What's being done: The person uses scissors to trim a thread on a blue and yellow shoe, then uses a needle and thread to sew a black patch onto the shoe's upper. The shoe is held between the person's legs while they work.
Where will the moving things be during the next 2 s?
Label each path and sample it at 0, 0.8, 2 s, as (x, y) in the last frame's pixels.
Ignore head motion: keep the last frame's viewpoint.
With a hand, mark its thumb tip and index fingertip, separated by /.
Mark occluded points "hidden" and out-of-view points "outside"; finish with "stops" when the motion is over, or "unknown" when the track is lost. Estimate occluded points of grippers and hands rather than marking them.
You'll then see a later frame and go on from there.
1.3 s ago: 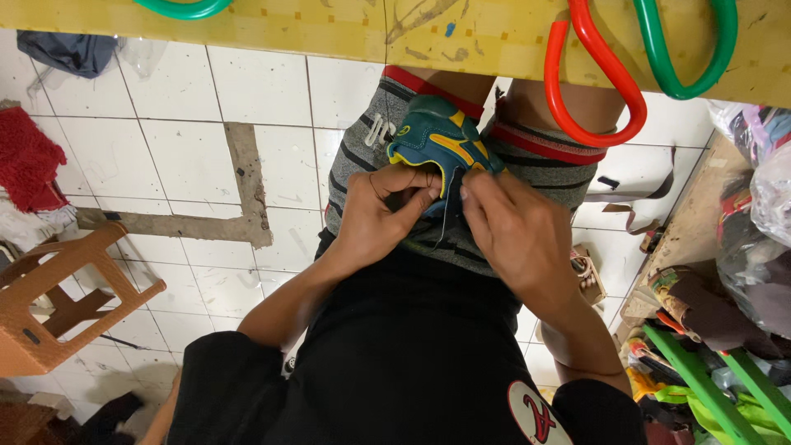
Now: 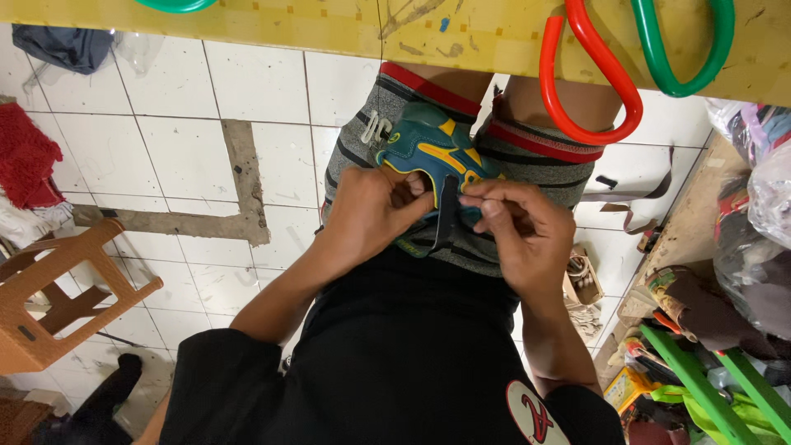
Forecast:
left hand: (439, 194)/(423, 190) (443, 187)/(445, 172) (388, 181)/(409, 217)
right hand: (484, 205)/(479, 209) (480, 182)/(475, 173) (471, 204)/(471, 207)

